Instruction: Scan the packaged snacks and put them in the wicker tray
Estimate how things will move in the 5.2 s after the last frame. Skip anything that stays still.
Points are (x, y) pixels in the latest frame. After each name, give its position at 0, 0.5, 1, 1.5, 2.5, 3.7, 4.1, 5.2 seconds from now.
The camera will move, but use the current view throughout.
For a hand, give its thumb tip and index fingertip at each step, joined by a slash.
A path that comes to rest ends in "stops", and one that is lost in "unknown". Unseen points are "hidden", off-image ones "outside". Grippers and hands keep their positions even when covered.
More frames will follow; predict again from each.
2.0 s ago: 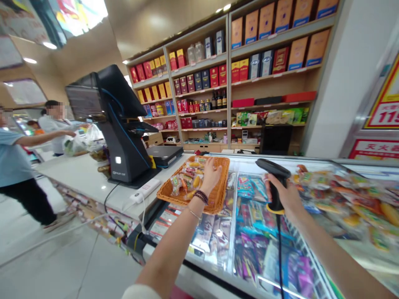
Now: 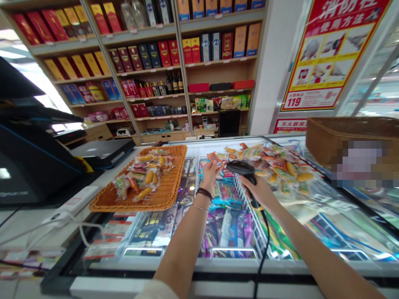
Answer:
black handheld barcode scanner: (244, 173) (241, 174) (241, 174) (241, 173) (241, 173) (220, 162) (207, 165) (258, 168)
orange-red snack packet: (214, 159) (212, 158) (213, 159) (214, 159) (214, 158) (192, 156) hidden hidden
left hand: (218, 159)/(218, 162) (214, 158)/(215, 159) (214, 158)/(216, 160) (215, 157)/(215, 160) (216, 158)/(217, 160) (192, 153)/(195, 155) unknown
right hand: (239, 176)/(246, 187) (236, 178)/(244, 190) (236, 178)/(245, 190) (236, 178)/(245, 190) (236, 179)/(245, 189) (212, 160)/(216, 166) (199, 164)/(205, 173) (250, 166)/(255, 177)

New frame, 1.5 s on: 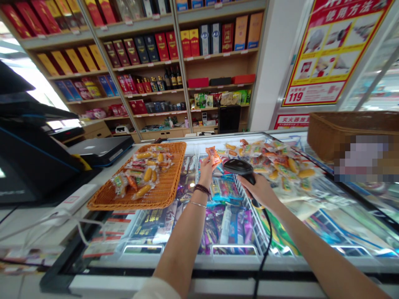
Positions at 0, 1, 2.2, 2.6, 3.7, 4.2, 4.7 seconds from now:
black handheld barcode scanner: (241, 170) (241, 170) (220, 159) (206, 163) (258, 164) (246, 167) (236, 173)
orange-red snack packet: (213, 155) (214, 155) (191, 153) hidden hidden hidden hidden
clear snack packet with green label: hidden hidden hidden hidden (222, 157) (212, 162) (209, 161)
left hand: (214, 154)/(215, 156) (216, 154)/(216, 156) (191, 150)/(194, 152) unknown
right hand: (237, 175)/(245, 187) (236, 176)/(245, 186) (212, 157)/(215, 163) (198, 161)/(204, 170) (251, 163)/(256, 174) (240, 172)/(247, 182) (233, 180)/(242, 187)

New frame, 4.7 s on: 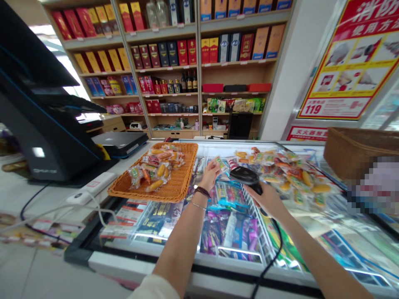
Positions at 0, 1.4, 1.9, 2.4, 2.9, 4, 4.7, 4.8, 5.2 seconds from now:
black handheld barcode scanner: (247, 179) (247, 180) (248, 180) (230, 163) (233, 164) (274, 171) (257, 176) (253, 177) (251, 178)
clear snack packet with green label: (219, 164) (220, 165) (220, 165) (200, 156) hidden hidden hidden hidden hidden
left hand: (222, 163)/(220, 158) (223, 163)/(219, 156) (223, 162)/(219, 156) (201, 148)/(200, 150) (198, 149)/(192, 144) unknown
right hand: (244, 185)/(252, 194) (244, 186)/(251, 194) (244, 186)/(251, 193) (223, 163)/(230, 175) (227, 164)/(232, 175) (268, 170)/(271, 182) (251, 179)/(257, 190) (248, 181)/(255, 192) (246, 184)/(254, 195)

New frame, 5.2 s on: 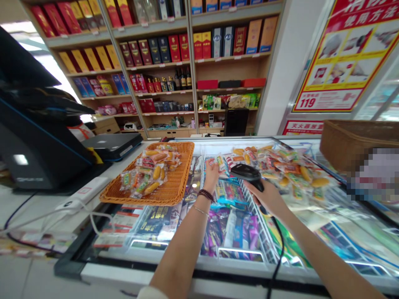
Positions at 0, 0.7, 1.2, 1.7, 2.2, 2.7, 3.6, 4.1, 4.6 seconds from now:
black handheld barcode scanner: (249, 175) (249, 174) (258, 171) (259, 170) (257, 173) (249, 176) (252, 172) (229, 160) (260, 169)
clear snack packet with green label: (219, 164) (227, 167) (237, 167) (237, 169) (225, 162) (222, 160) (210, 154) hidden hidden
left hand: (219, 160)/(215, 159) (231, 168)/(229, 168) (242, 174)/(237, 172) (242, 167)/(236, 172) (229, 159)/(222, 164) (230, 159)/(220, 161) (214, 151)/(209, 155) unknown
right hand: (244, 182)/(253, 192) (246, 181)/(254, 191) (252, 176)/(259, 187) (252, 176)/(259, 187) (250, 178)/(258, 188) (245, 183)/(253, 191) (244, 173)/(251, 186) (222, 161)/(226, 170) (253, 166)/(256, 177)

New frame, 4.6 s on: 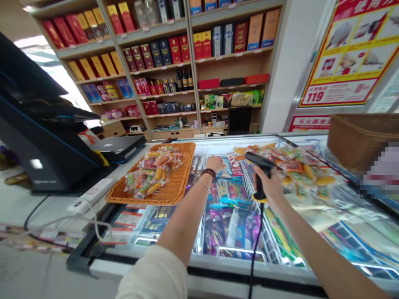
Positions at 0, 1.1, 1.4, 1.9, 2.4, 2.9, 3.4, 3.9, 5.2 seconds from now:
black handheld barcode scanner: (261, 168) (247, 169) (246, 170) (242, 172) stops
left hand: (231, 159)/(222, 161) (222, 158)/(216, 160) stops
right hand: (254, 165)/(257, 175) (242, 173)/(251, 184) (241, 175)/(249, 185) (238, 179)/(246, 186) stops

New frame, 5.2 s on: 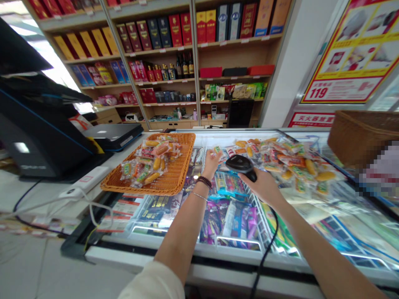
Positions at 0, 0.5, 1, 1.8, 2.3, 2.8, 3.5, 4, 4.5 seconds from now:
black handheld barcode scanner: (242, 166) (239, 160) (233, 158) (319, 174) (244, 161) (245, 165) (244, 165) (244, 165) (227, 156)
clear snack packet with green label: (218, 153) (203, 146) (183, 141) hidden hidden hidden hidden hidden hidden
small red and clear snack packet: hidden hidden hidden (246, 156) (217, 157) (218, 157) (219, 155) (216, 156) (156, 136)
left hand: (222, 151)/(216, 151) (206, 145)/(205, 146) (188, 144)/(186, 140) (250, 161)/(248, 152) (226, 154)/(220, 154) (227, 156)/(220, 154) (228, 156)/(221, 153) (226, 155)/(218, 153) (164, 136)/(160, 135)
right hand: (240, 173)/(244, 178) (229, 154)/(232, 162) (226, 156)/(230, 165) (307, 169)/(305, 184) (237, 161)/(240, 173) (237, 166)/(244, 178) (237, 168)/(243, 183) (238, 167)/(244, 181) (218, 156)/(223, 167)

